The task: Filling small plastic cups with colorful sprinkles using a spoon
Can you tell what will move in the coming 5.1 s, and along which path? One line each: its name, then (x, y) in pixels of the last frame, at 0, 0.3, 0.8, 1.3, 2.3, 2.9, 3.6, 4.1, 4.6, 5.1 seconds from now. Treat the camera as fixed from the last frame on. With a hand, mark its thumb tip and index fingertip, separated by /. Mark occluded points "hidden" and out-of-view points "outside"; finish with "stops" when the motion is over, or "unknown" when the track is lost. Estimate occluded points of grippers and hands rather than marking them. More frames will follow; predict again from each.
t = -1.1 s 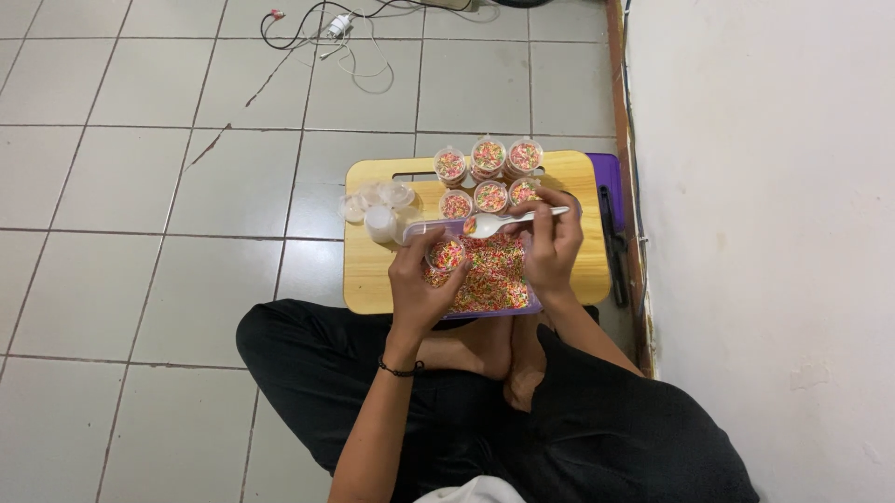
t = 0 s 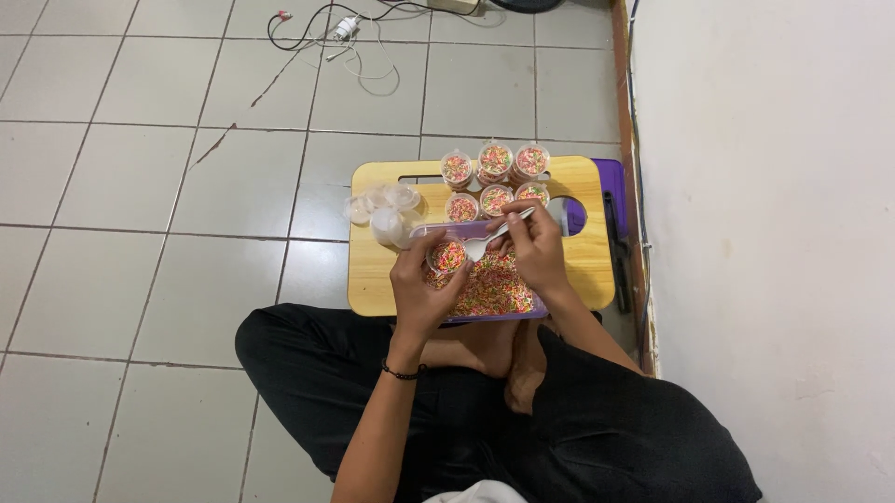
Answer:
white plastic spoon: (498, 233) (520, 223) (507, 235) (491, 239) (496, 242) (506, 229) (499, 241) (494, 241) (512, 230) (482, 250)
left hand: (471, 264)/(443, 230) (481, 269)/(456, 236) (477, 267)/(449, 233) (472, 266)/(444, 233) (471, 267)/(443, 233) (471, 269)/(449, 237) (468, 270)/(445, 237) (469, 271)/(446, 235) (482, 272)/(462, 240) (470, 270)/(449, 238)
right hand: (513, 215)/(502, 210) (548, 213)/(537, 211) (507, 224)/(499, 225) (501, 225)/(490, 219) (494, 231)/(484, 230) (537, 214)/(523, 210) (504, 224)/(493, 221) (502, 224)/(491, 216) (542, 229)/(532, 223) (475, 252)/(464, 244)

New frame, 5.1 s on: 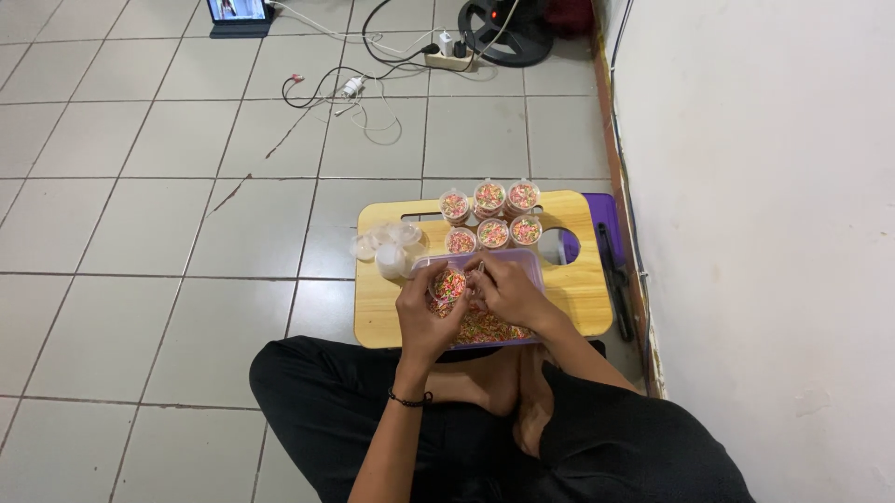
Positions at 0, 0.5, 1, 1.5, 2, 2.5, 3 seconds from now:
white plastic spoon: (480, 275) (508, 251) (499, 259) (490, 268) (507, 259) (475, 278) (502, 246)
right hand: (473, 277)/(462, 269) (535, 238)/(526, 231) (508, 248)/(501, 246) (496, 250)/(485, 245) (533, 253)/(523, 250) (473, 272)/(464, 273) (524, 236)/(519, 232)

